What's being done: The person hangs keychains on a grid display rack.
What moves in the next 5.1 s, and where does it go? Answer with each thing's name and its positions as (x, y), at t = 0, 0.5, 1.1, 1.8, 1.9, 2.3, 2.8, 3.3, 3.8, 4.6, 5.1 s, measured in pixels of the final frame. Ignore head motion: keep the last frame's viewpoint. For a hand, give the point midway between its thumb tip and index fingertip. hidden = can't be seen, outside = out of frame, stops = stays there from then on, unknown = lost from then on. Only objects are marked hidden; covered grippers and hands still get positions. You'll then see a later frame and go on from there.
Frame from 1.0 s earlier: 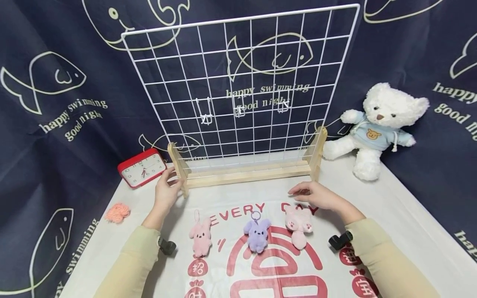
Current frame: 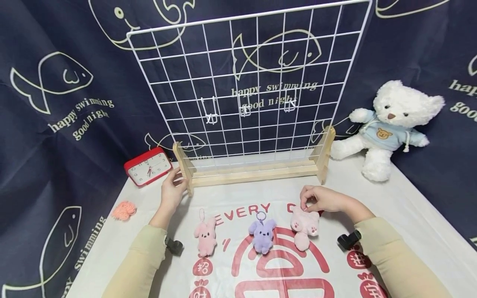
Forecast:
pale pink cat plush keychain: (304, 223) (304, 223) (304, 221) (304, 217) (304, 216) (301, 209) (299, 199) (297, 178) (298, 167) (294, 151) (293, 142)
right hand: (309, 212) (308, 207) (310, 204) (310, 193) (309, 192) (307, 188) (306, 177) (307, 157) (310, 145) (305, 126) (305, 116)

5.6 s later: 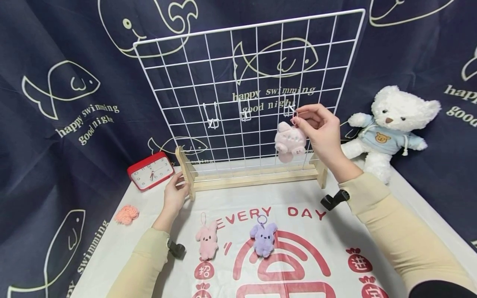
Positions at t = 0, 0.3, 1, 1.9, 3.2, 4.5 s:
right hand: (301, 114) (300, 115) (297, 110) (309, 112) (290, 164) (265, 213)

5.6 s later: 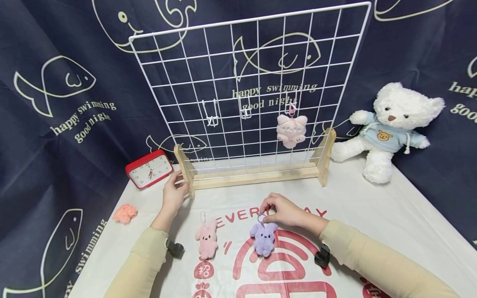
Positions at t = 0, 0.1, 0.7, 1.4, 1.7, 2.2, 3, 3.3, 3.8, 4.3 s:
purple plush keychain: (264, 238) (264, 238) (264, 238) (264, 239) (264, 238) (264, 237) (262, 221) (261, 211) (257, 197) (256, 190)
right hand: (267, 218) (267, 218) (266, 219) (267, 221) (268, 219) (267, 215) (265, 199) (265, 192) (264, 181) (263, 173)

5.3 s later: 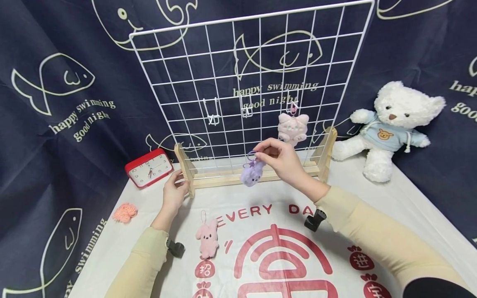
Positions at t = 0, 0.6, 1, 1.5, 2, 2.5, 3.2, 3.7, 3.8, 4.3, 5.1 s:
purple plush keychain: (252, 172) (250, 156) (249, 147) (247, 140) (246, 139) (246, 137) (249, 134) stops
right hand: (260, 153) (261, 133) (261, 122) (259, 114) (257, 113) (256, 111) (259, 110) (256, 133) (253, 140) (238, 175) (216, 203)

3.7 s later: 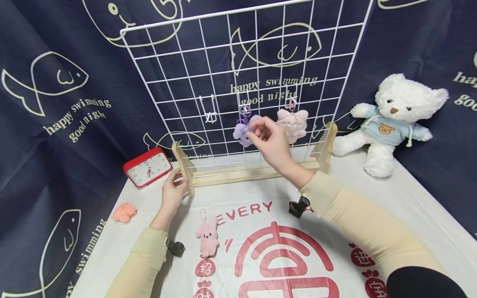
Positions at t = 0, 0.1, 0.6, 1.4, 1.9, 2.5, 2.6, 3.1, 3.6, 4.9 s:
right hand: (254, 130) (251, 138) (237, 174) (215, 202) (211, 210) (210, 215) (210, 214) (211, 212) (210, 210) (209, 207)

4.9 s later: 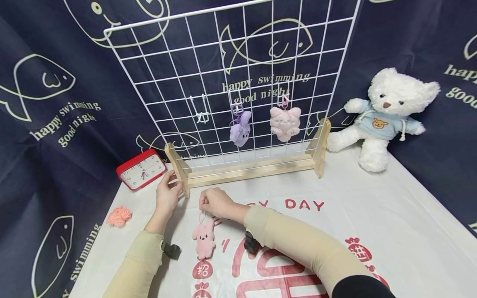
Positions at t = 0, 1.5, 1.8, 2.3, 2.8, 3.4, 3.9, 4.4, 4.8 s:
pink bunny plush keychain: (203, 238) (205, 218) (207, 211) (209, 194) (212, 180) (213, 171) (210, 163) (205, 156) (204, 152)
right hand: (204, 208) (198, 192) (200, 187) (202, 171) (204, 155) (207, 145) (205, 133) (200, 124) (199, 119)

